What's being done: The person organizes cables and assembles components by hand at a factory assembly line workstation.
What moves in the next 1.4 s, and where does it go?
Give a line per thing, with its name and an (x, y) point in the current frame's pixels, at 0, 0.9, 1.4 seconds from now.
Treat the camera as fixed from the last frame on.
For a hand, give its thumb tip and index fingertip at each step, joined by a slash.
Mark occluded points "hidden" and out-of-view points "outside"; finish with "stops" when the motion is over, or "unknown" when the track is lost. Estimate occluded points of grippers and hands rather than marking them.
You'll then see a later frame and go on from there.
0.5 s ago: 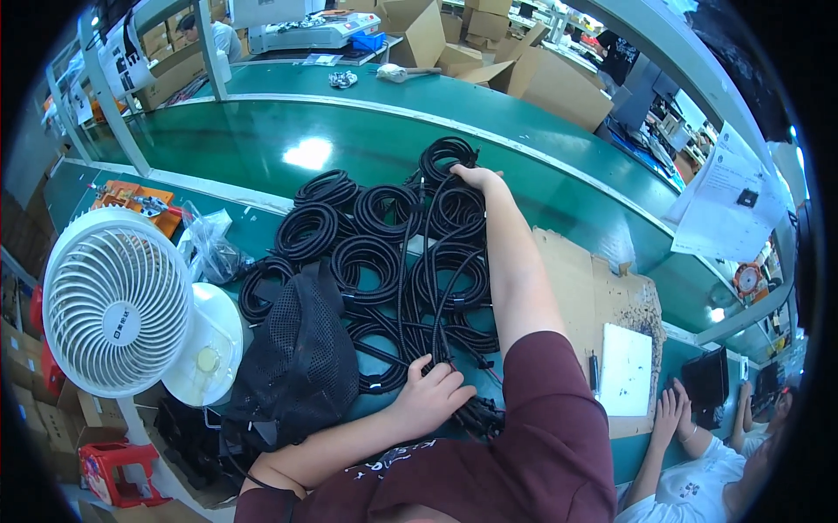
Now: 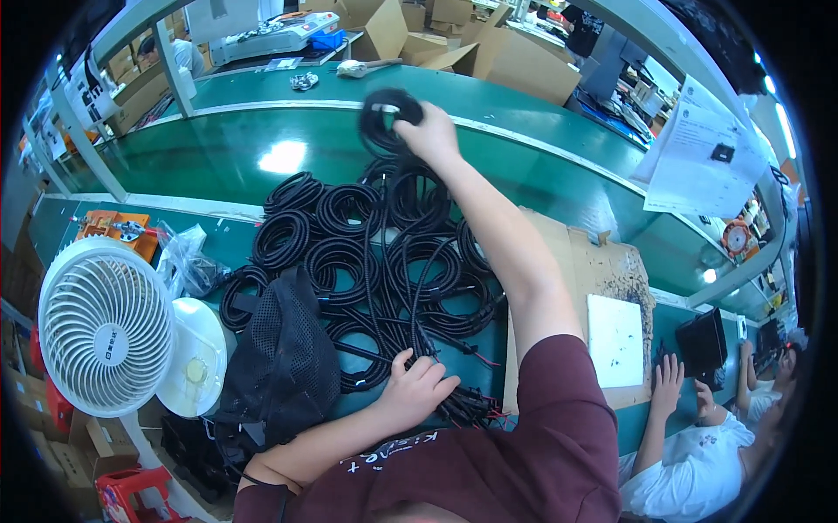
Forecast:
coiled black cable: (390, 123) (297, 252) hidden
left hand: (438, 390)/(453, 380) (424, 404)/(440, 372) (262, 338)/(251, 328)
right hand: (393, 126)/(404, 116) (412, 460)/(397, 451) (515, 471)/(514, 463)

